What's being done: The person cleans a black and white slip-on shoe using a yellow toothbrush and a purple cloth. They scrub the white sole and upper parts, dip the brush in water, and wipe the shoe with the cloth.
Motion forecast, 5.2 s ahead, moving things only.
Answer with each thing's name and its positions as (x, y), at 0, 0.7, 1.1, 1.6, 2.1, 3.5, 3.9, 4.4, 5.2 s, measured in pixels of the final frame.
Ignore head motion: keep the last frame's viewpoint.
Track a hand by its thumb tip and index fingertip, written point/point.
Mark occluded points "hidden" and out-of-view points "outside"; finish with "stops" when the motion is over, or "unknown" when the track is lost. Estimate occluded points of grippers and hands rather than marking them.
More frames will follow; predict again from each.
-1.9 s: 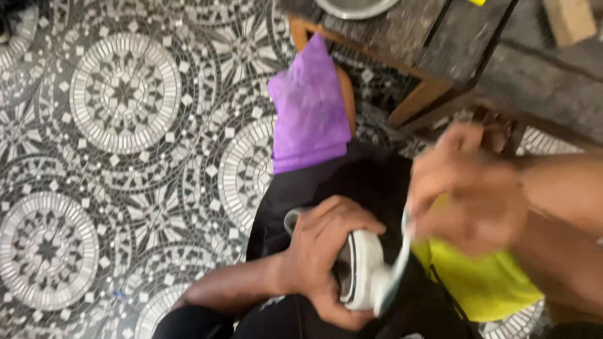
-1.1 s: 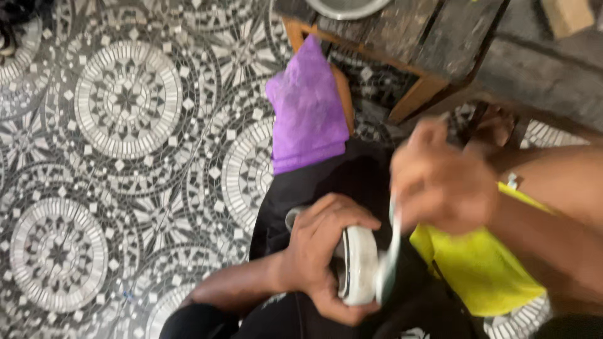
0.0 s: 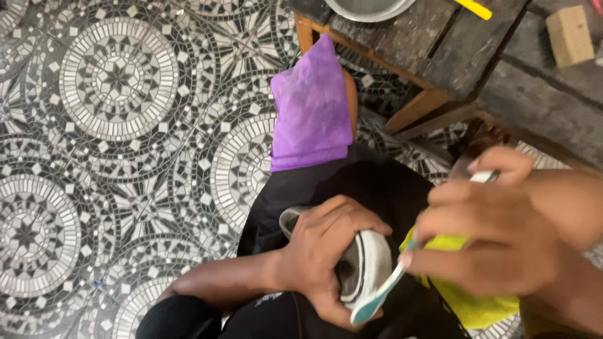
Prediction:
black and white slip-on shoe: (356, 265) (360, 265) (360, 269) (359, 262) (363, 265) (348, 260) (348, 257) (346, 274) (348, 280)
white and teal toothbrush: (413, 249) (411, 235) (418, 246) (431, 253) (438, 273) (414, 252) (420, 223) (409, 255) (408, 237)
left hand: (382, 310)/(384, 228) (386, 318)/(385, 232) (383, 320)/(388, 235) (379, 315)/(386, 229) (381, 314)/(390, 229) (369, 311)/(378, 225) (370, 312)/(375, 228) (366, 321)/(377, 237) (368, 332)/(374, 246)
right hand: (430, 228)/(419, 243) (429, 220)/(418, 238) (427, 229)/(430, 239) (428, 249)/(440, 240) (445, 281)/(446, 274) (435, 241)/(425, 254) (424, 231)/(422, 229) (424, 237)/(429, 250) (420, 232)/(413, 232)

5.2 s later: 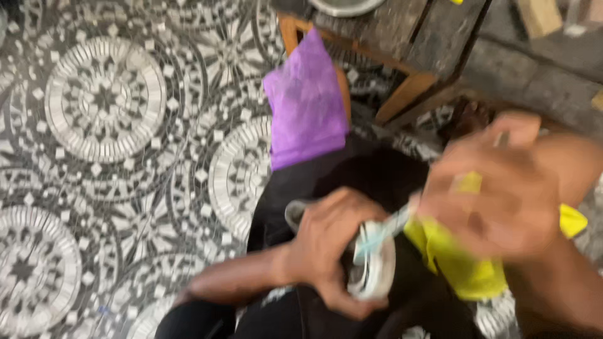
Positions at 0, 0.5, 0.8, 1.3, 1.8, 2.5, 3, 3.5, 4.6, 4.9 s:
white and teal toothbrush: (415, 207) (429, 249) (446, 228) (454, 248) (467, 277) (430, 225) (413, 220) (425, 248) (438, 199) (445, 260)
right hand: (424, 200)/(418, 202) (429, 235)/(433, 241) (470, 237)/(458, 247) (471, 275)/(441, 258) (463, 292)/(439, 277) (433, 232)/(431, 240) (419, 222)/(416, 218) (442, 230)/(428, 238) (440, 219)/(428, 217) (441, 251)/(444, 257)

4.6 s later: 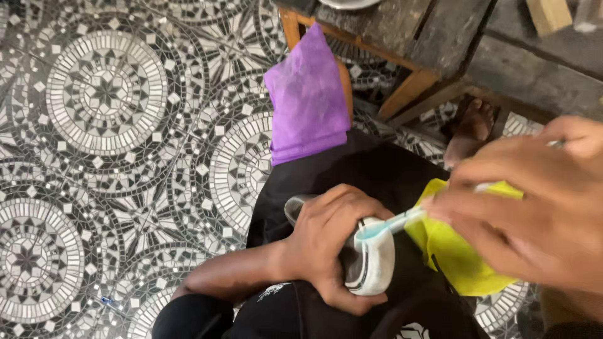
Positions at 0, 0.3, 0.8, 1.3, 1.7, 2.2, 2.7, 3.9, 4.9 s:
black and white slip-on shoe: (362, 254) (364, 259) (363, 255) (362, 254) (360, 250) (350, 225) (352, 202) (366, 221) (363, 204)
white and teal toothbrush: (438, 203) (445, 263) (455, 246) (440, 226) (433, 205) (432, 12) outside outside (411, 13)
left hand: (385, 306)/(386, 224) (387, 304)/(389, 224) (385, 305)/(387, 223) (387, 304)/(387, 222) (386, 303)/(384, 221) (370, 246)/(372, 196) (367, 189)/(373, 182) (382, 212)/(384, 197) (377, 192)/(381, 191)
right hand: (440, 223)/(428, 221) (441, 255)/(444, 261) (450, 270)/(442, 264) (450, 231)/(447, 254) (446, 220)/(451, 228) (437, 24)/(432, 13) outside outside (427, 1)/outside

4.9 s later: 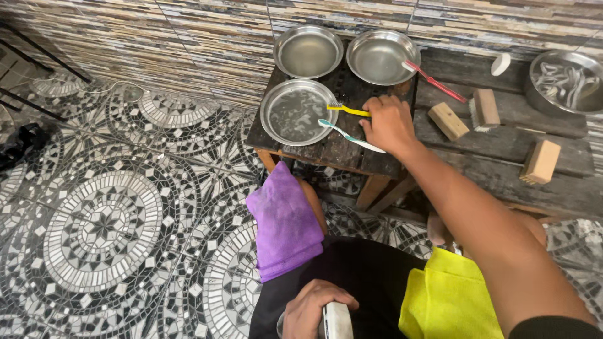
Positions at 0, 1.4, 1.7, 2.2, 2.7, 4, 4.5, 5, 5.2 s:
black and white slip-on shoe: (336, 321) (327, 319) (328, 319) (326, 317) (328, 322) hidden hidden (304, 300) (309, 306)
yellow toothbrush: (360, 113) (317, 70) (321, 90) (317, 91) (331, 106) (314, 52) (311, 9) (321, 55) (329, 53)
right hand: (363, 124)/(366, 112) (338, 76)/(334, 72) (338, 93)/(336, 91) (335, 93)/(329, 98) (344, 113)/(344, 111) (330, 61)/(339, 60) (331, 19)/(330, 32) (338, 66)/(334, 69) (345, 62)/(344, 64)

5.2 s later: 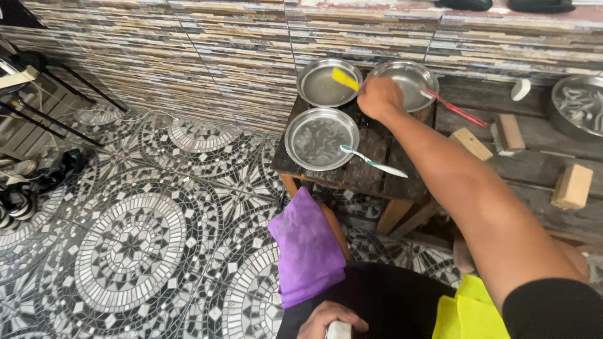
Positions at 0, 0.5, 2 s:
black and white slip-on shoe: (338, 331) outside outside
yellow toothbrush: (352, 84) (361, 91) outside
left hand: (355, 320)/(359, 322) outside/(358, 313) outside
right hand: (365, 90)/(364, 92) (383, 108)/(369, 95) outside

